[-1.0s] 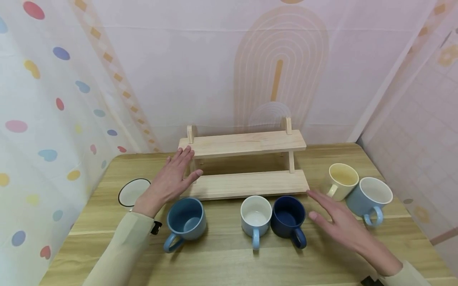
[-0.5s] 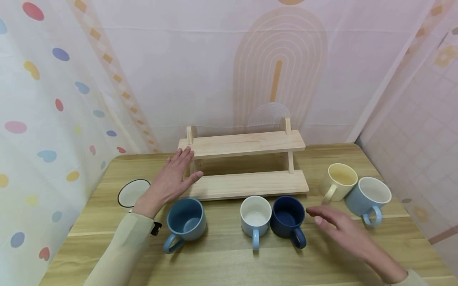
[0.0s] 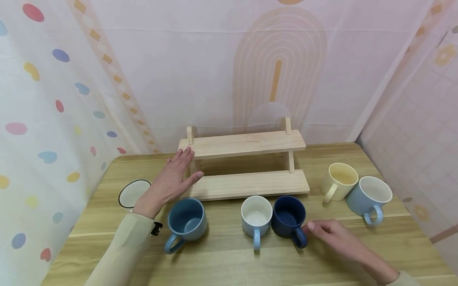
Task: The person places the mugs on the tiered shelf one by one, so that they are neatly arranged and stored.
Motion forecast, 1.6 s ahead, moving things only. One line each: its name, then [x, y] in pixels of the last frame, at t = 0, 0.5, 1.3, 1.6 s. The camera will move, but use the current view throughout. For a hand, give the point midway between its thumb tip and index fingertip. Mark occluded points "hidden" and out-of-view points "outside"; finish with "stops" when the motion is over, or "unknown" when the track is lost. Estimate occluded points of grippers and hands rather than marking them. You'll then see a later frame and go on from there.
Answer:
right hand: [294, 226] [289, 231] [289, 235] [292, 229]

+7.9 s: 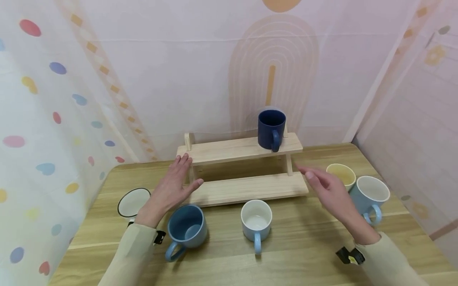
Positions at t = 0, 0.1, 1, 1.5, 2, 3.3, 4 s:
pale yellow mug: [341, 177] [341, 177] [341, 177] [341, 177] [341, 177] [328, 178] [331, 169]
right hand: [290, 169] [294, 175] [324, 196] [323, 195] [314, 190] [313, 187] [320, 184]

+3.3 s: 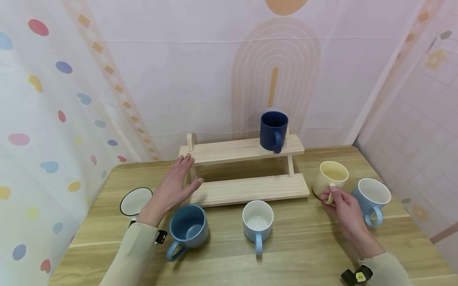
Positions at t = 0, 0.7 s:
pale yellow mug: [331, 180] [334, 170]

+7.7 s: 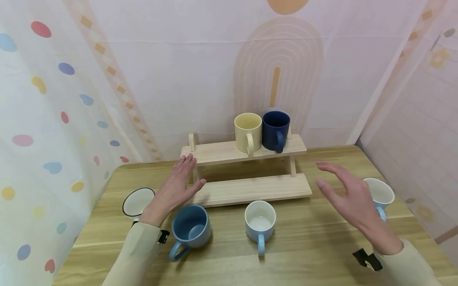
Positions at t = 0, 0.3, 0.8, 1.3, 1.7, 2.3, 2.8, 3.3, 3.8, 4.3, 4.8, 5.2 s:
tall light blue mug with white interior: [379, 195] [379, 195] [379, 195] [379, 195] [379, 195] [379, 195] [379, 195] [372, 199] [374, 199] [370, 186] [349, 176] [325, 168]

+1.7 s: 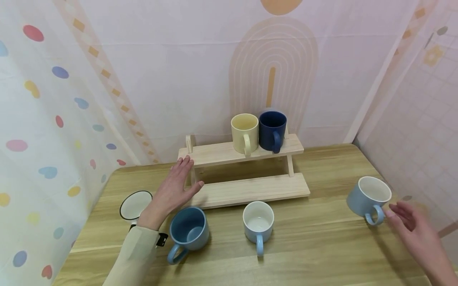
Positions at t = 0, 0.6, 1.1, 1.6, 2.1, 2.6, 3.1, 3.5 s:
tall light blue mug with white interior: [369, 197] [369, 197] [369, 197] [368, 198] [370, 198] [365, 186] [344, 178] [318, 172]
right hand: [379, 207] [369, 213] [360, 210] [358, 212] [367, 211] [364, 204] [347, 200] [325, 195]

